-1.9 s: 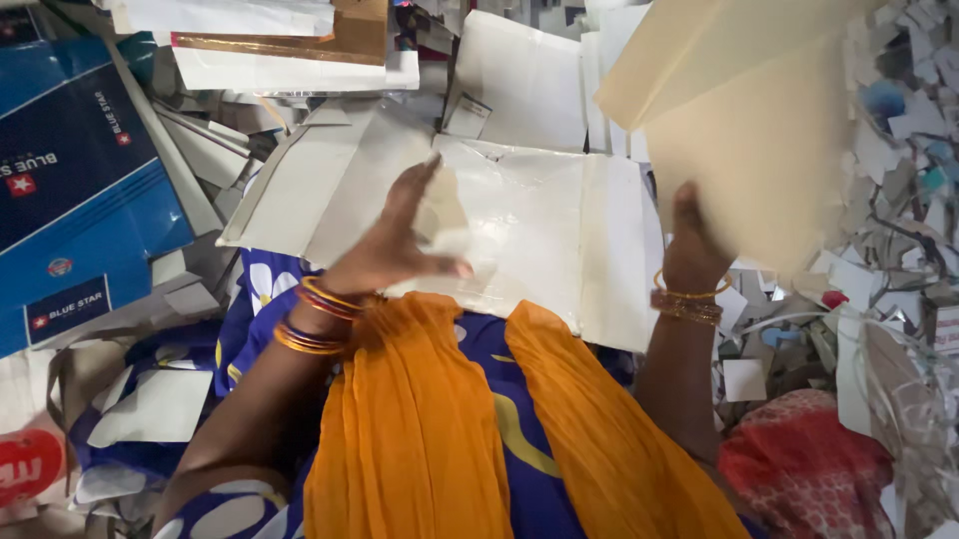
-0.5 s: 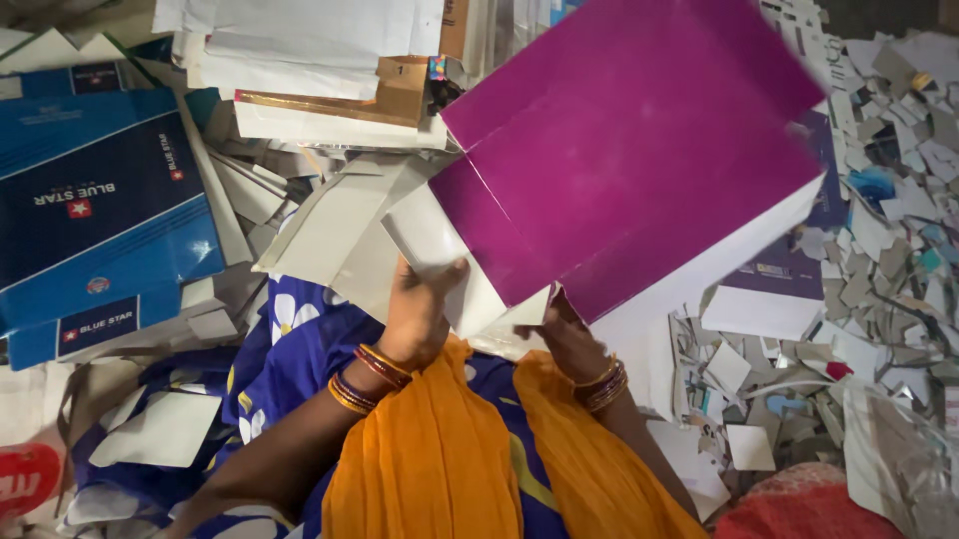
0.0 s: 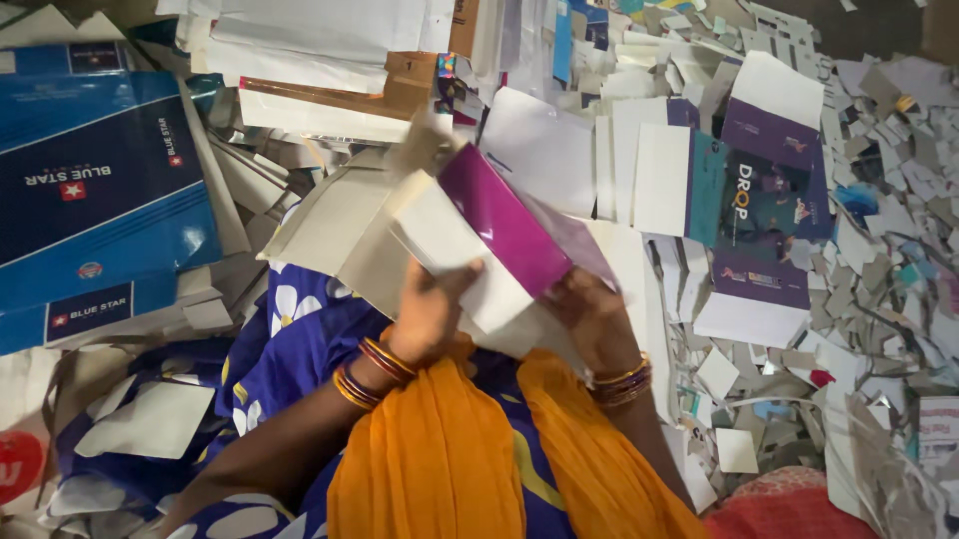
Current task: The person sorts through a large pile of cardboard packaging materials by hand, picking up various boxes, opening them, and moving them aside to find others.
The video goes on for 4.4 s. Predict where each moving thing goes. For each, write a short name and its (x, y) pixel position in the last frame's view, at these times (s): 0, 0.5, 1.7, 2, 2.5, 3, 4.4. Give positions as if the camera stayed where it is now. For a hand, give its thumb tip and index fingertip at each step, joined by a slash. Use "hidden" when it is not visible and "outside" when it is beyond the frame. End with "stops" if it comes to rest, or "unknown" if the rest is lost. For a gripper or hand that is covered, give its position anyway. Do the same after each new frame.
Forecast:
glossy purple box cover with white flaps: (502, 232) (528, 161) (536, 205) (575, 206) (499, 224) (457, 236) (756, 172)
left hand: (478, 266)/(467, 243) (408, 259)/(467, 251) (423, 271)/(421, 254) (336, 184)/(394, 175) (383, 111)/(382, 93) (331, 149)/(333, 139) (371, 205)/(371, 187)
right hand: (585, 299)/(555, 274) (605, 262)/(608, 248) (660, 250)/(667, 255) (715, 242)/(732, 220) (642, 238)/(651, 216) (602, 314)/(613, 297) (772, 277)/(778, 278)

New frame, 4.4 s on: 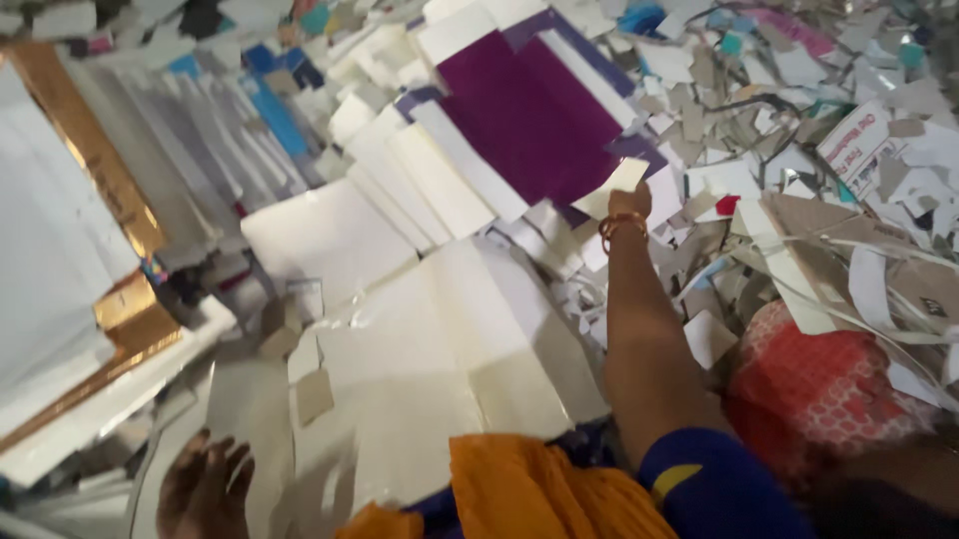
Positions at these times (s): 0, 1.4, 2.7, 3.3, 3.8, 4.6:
glossy purple box cover with white flaps: (532, 120) (529, 159) stops
blue Blue Star box cover: outside outside (250, 349) (268, 423) outside outside
beige cardboard sheet: hidden hidden (253, 307) (254, 362) (303, 352) (378, 262)
left hand: (214, 456)/(205, 435) outside (189, 525)/(164, 503) (261, 459)/(221, 431) (112, 505)/(96, 476) (405, 494)/(363, 436)
right hand: (616, 189)/(623, 184) (455, 402)/(431, 355) (379, 350)/(384, 302) (403, 391)/(401, 292) (476, 314)/(466, 283) (473, 303)/(471, 271)

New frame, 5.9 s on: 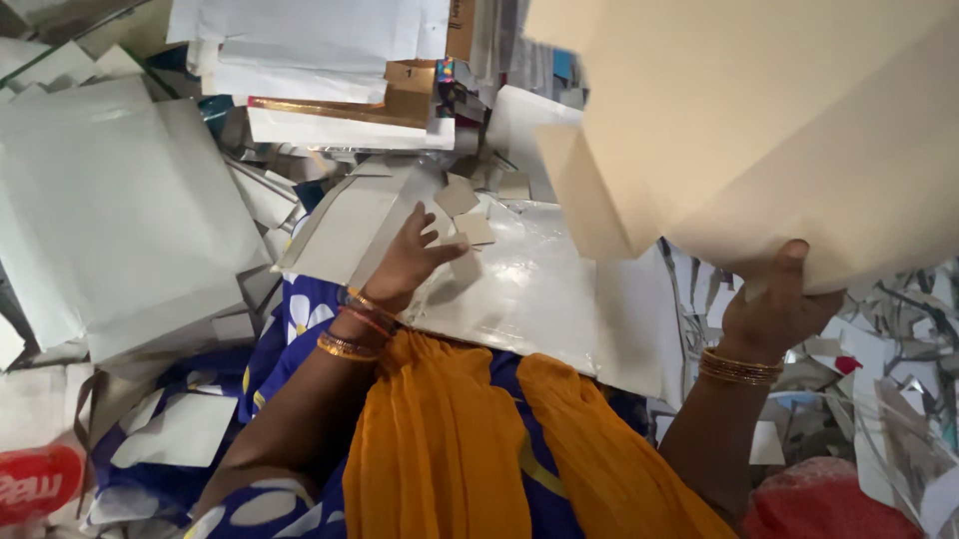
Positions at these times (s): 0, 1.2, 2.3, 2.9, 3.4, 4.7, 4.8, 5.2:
blue Blue Star box cover: (532, 284) (501, 248) (580, 222) (534, 224) (535, 214) (528, 190) (522, 182) (549, 189)
left hand: (465, 248)/(421, 204) (335, 242)/(329, 209) (303, 209)/(288, 186) (267, 216)/(260, 204) (365, 248)/(335, 201) (377, 248)/(377, 239) (371, 243)/(369, 232) (395, 258)/(394, 253)
right hand: (797, 246)/(826, 228) (599, 382)/(564, 352) (710, 258)/(709, 229) (665, 277)/(682, 259) (677, 289)/(682, 282) (676, 261)/(610, 299) (676, 262)/(614, 285) (715, 235)/(681, 229)

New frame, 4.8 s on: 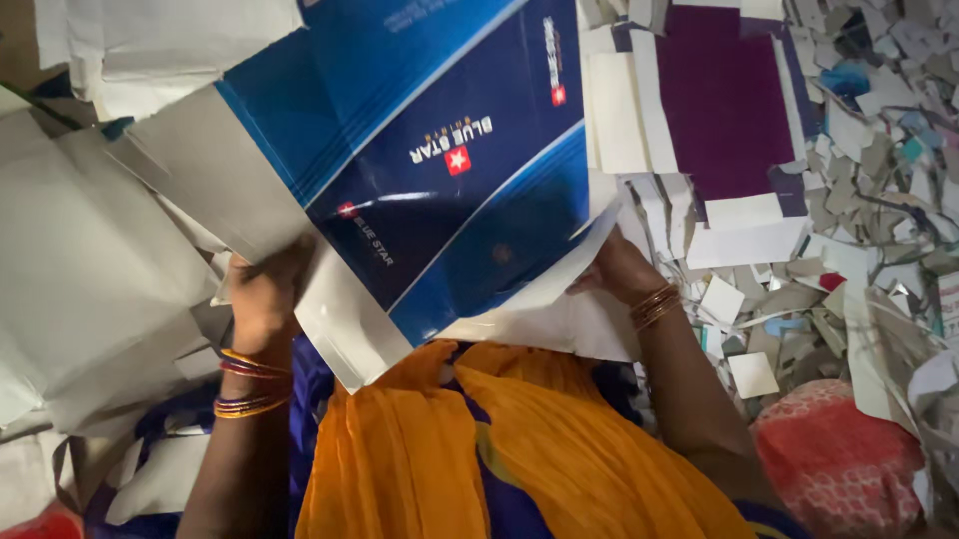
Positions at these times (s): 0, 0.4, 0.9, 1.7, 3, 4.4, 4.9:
blue Blue Star box cover: (442, 157) (472, 159) (457, 173) (730, 37) (568, 154) stops
beige cardboard sheet: hidden hidden hidden hidden (16, 301) (410, 232) (335, 216)
glossy purple box cover with white flaps: hidden hidden hidden hidden outside (335, 369) (369, 367)
left hand: (307, 241)/(302, 231) (338, 252)/(337, 247) (346, 252)/(345, 242) (357, 269)/(356, 246) (141, 254)/(66, 241) (281, 264)/(191, 206) (120, 301)/(107, 284)
right hand: (638, 206)/(578, 239) (674, 173)/(640, 170) (631, 187)/(611, 196) (830, 98)/(801, 101) (484, 320)/(459, 270) (491, 277)/(481, 239) (461, 193)/(460, 166)

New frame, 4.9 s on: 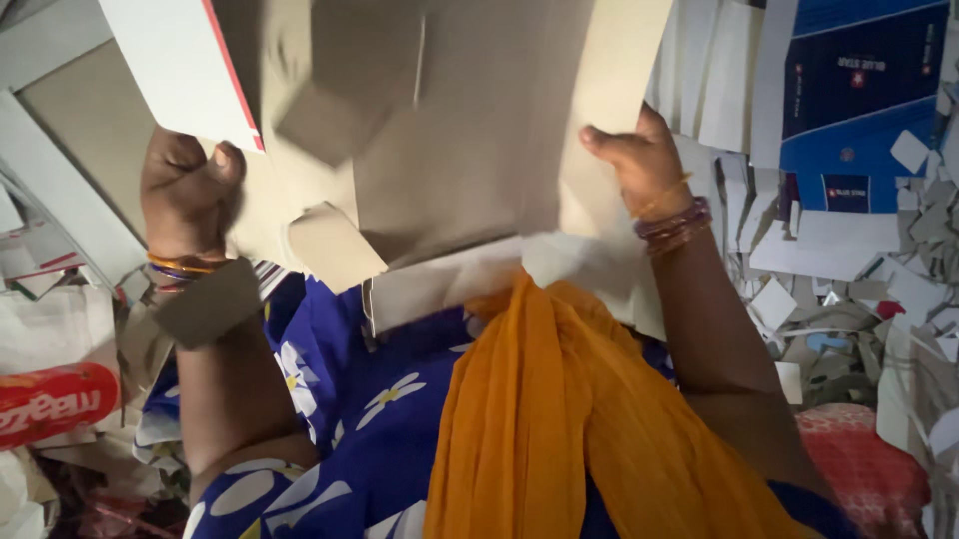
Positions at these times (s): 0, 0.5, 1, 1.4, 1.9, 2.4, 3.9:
beige cardboard sheet: (450, 120) (354, 106) (445, 96) (492, 87) (502, 98) (509, 109) hidden
glossy purple box cover with white flaps: (442, 281) (334, 231) hidden hidden hidden hidden (404, 177)
left hand: (232, 143)/(222, 122) (100, 189)/outside (420, 239)/(423, 196) (456, 284)/(416, 225) (417, 211)/(315, 138) (332, 202)/(332, 169) (219, 192)/(220, 167)
right hand: (589, 130)/(594, 101) (519, 102)/(516, 79) (586, 125)/(607, 77) (628, 139)/(648, 98) (636, 144)/(660, 114) (674, 134)/(707, 95) (586, 277)/(572, 227)

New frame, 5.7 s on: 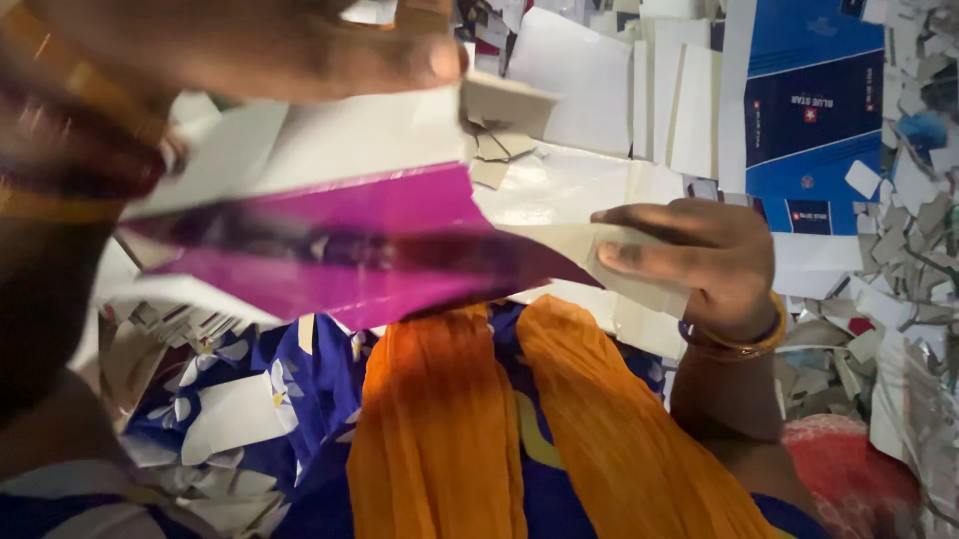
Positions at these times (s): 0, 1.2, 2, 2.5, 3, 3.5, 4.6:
glossy purple box cover with white flaps: (375, 240) (505, 87) (537, 189) (523, 196) (916, 126) (847, 103) hidden
right hand: (613, 275)/(609, 244) (692, 185)/(722, 160) (678, 203)/(667, 171) (646, 233)/(646, 218) (848, 169)/(851, 166) (778, 204)/(779, 209) (759, 159)/(767, 147)

